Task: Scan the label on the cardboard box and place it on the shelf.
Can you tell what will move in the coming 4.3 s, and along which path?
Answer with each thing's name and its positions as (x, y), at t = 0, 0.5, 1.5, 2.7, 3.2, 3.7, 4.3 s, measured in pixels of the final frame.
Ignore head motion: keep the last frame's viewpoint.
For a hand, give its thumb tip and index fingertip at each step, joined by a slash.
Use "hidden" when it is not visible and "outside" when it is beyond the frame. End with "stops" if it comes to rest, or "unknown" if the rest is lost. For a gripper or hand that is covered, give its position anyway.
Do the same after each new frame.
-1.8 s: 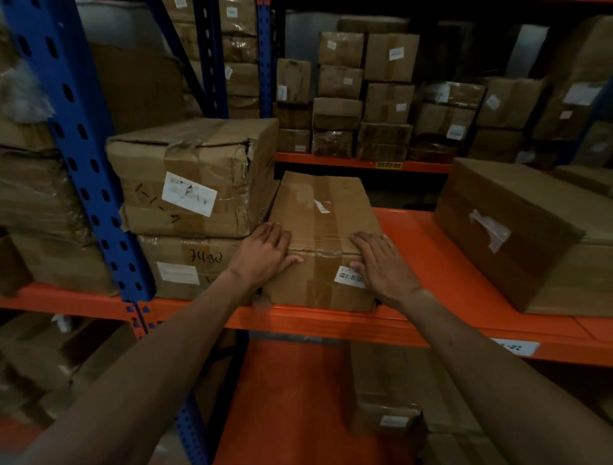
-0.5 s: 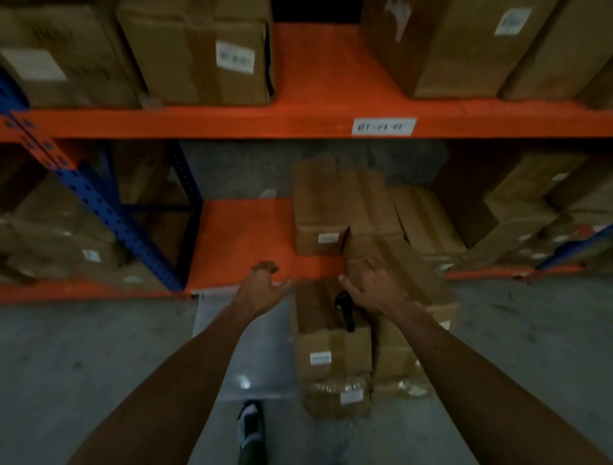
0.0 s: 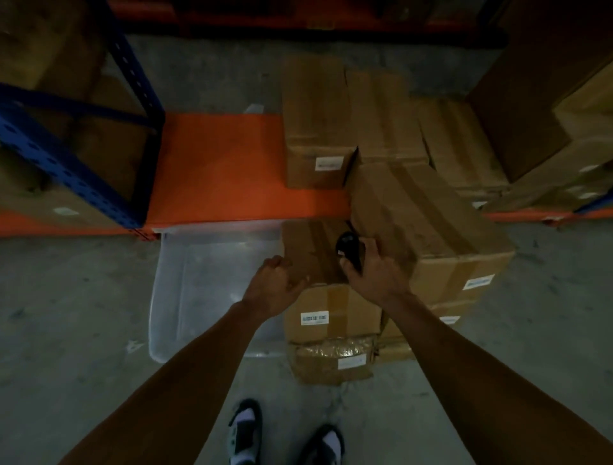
black handheld barcode scanner: (349, 249) (346, 252) (342, 346) (332, 346) (333, 346) (350, 325) (434, 238)
left hand: (306, 277)/(291, 265) (311, 290)/(307, 276) (310, 290)/(306, 273) (307, 297)/(307, 272) (306, 298)/(306, 272) (309, 298)/(305, 285) (309, 297)/(305, 280)
right hand: (344, 258)/(362, 241) (342, 260)/(358, 240) (330, 346)/(348, 320) (324, 340)/(341, 325) (324, 339)/(341, 326) (336, 332)/(358, 306) (416, 231)/(448, 223)

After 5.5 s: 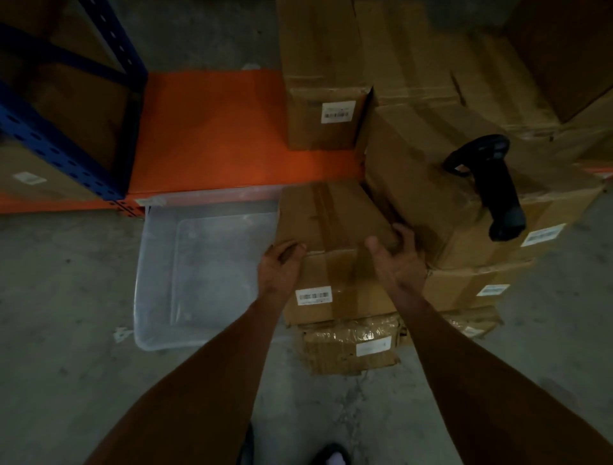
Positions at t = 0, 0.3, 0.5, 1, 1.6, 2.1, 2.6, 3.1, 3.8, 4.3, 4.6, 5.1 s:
cardboard box with brown tape stripe: (337, 254) (329, 250) (330, 250) (326, 243) hidden hidden hidden hidden hidden hidden hidden hidden
left hand: (306, 246)/(299, 240) (296, 240)/(268, 232) (292, 242)/(270, 229) (281, 228)/(259, 206) unknown
right hand: (367, 237)/(394, 228) (360, 224)/(381, 215) (358, 228)/(377, 213) (381, 224)/(387, 205) unknown

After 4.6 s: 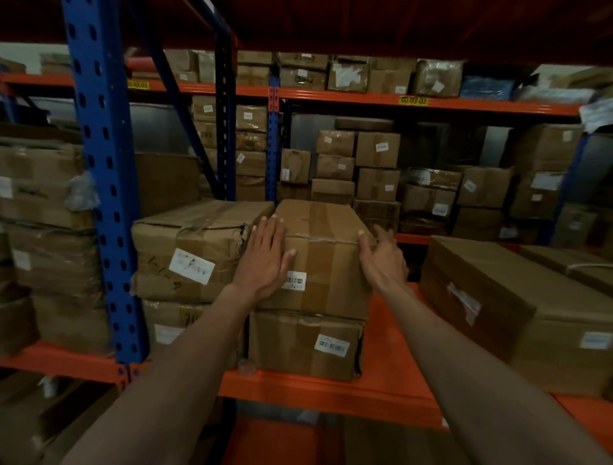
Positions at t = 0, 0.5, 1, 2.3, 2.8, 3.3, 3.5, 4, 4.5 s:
left hand: (291, 246)/(278, 220) (307, 422)/(294, 388) outside outside outside outside outside outside outside
right hand: (360, 232)/(375, 225) (379, 420)/(402, 388) outside outside outside outside outside outside outside

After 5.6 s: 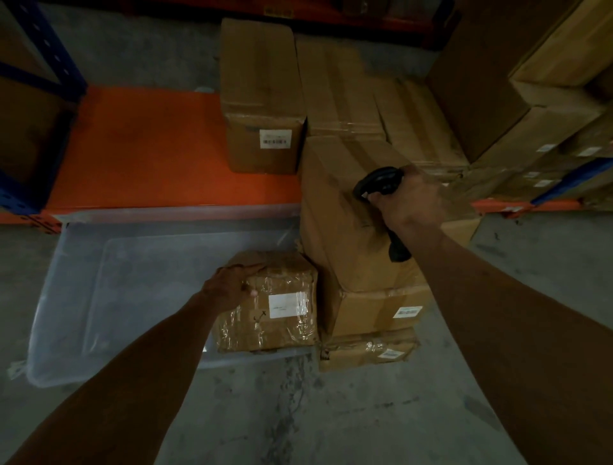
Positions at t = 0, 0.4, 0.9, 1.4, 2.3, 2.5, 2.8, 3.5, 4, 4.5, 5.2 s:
crumpled box wrapped in shiny tape: (268, 302) (268, 301) (254, 307) (254, 308) (155, 288) hidden hidden hidden hidden hidden hidden
black handheld barcode scanner: (386, 197) (380, 188) (390, 213) stops
left hand: (257, 294)/(262, 262) (257, 293)/(262, 262) (245, 301)/(250, 269) (240, 291)/(232, 282) (117, 223)/(113, 200) unknown
right hand: (366, 192)/(398, 179) (357, 191)/(408, 159) (280, 268)/(305, 265) (273, 283)/(289, 276) (232, 217)/(270, 194) (89, 5)/(265, 41) unknown

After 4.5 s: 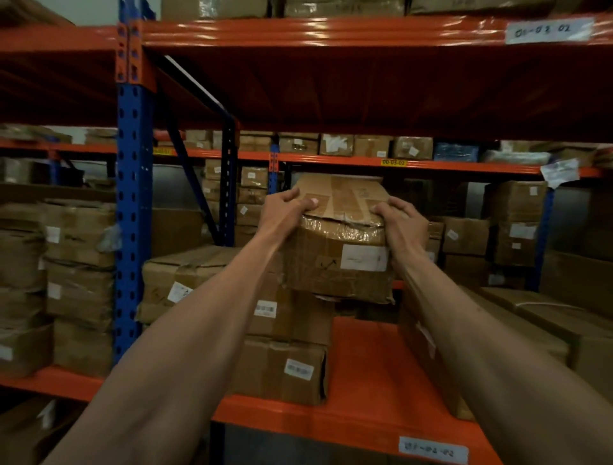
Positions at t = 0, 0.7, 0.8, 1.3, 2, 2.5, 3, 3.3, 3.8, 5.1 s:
crumpled box wrapped in shiny tape: (340, 238) (285, 244) (285, 244) (279, 240) (279, 240) (284, 239) hidden hidden hidden hidden
left hand: (319, 201)/(298, 192) (271, 215)/(265, 189) (272, 229)/(265, 202) (275, 243)/(267, 215) (277, 244)/(270, 219) (284, 316)/(276, 286) outside outside outside outside
right hand: (371, 205)/(387, 196) (314, 220)/(338, 197) (315, 217)/(333, 195) (295, 235)/(303, 208) (296, 238)/(304, 213) (329, 313)/(342, 284) outside outside outside outside

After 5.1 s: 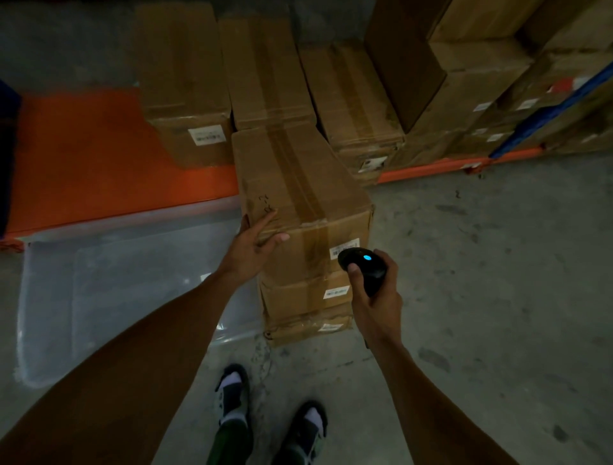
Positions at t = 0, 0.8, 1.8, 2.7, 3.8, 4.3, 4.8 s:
long cardboard box with handwritten mark: (302, 199) (302, 199) (253, 209) (256, 210) (318, 156) hidden hidden
black handheld barcode scanner: (366, 273) (367, 275) (323, 255) (330, 276) (330, 276) (330, 276) hidden
left hand: (287, 234)/(277, 209) (292, 241)/(273, 207) (200, 249)/(200, 214) (206, 221)/(184, 195) (158, 96)/(123, 6) unknown
right hand: (355, 265)/(375, 248) (356, 270)/(376, 253) (312, 253)/(335, 231) (260, 223)/(283, 200) (484, 168)/(571, 55) unknown

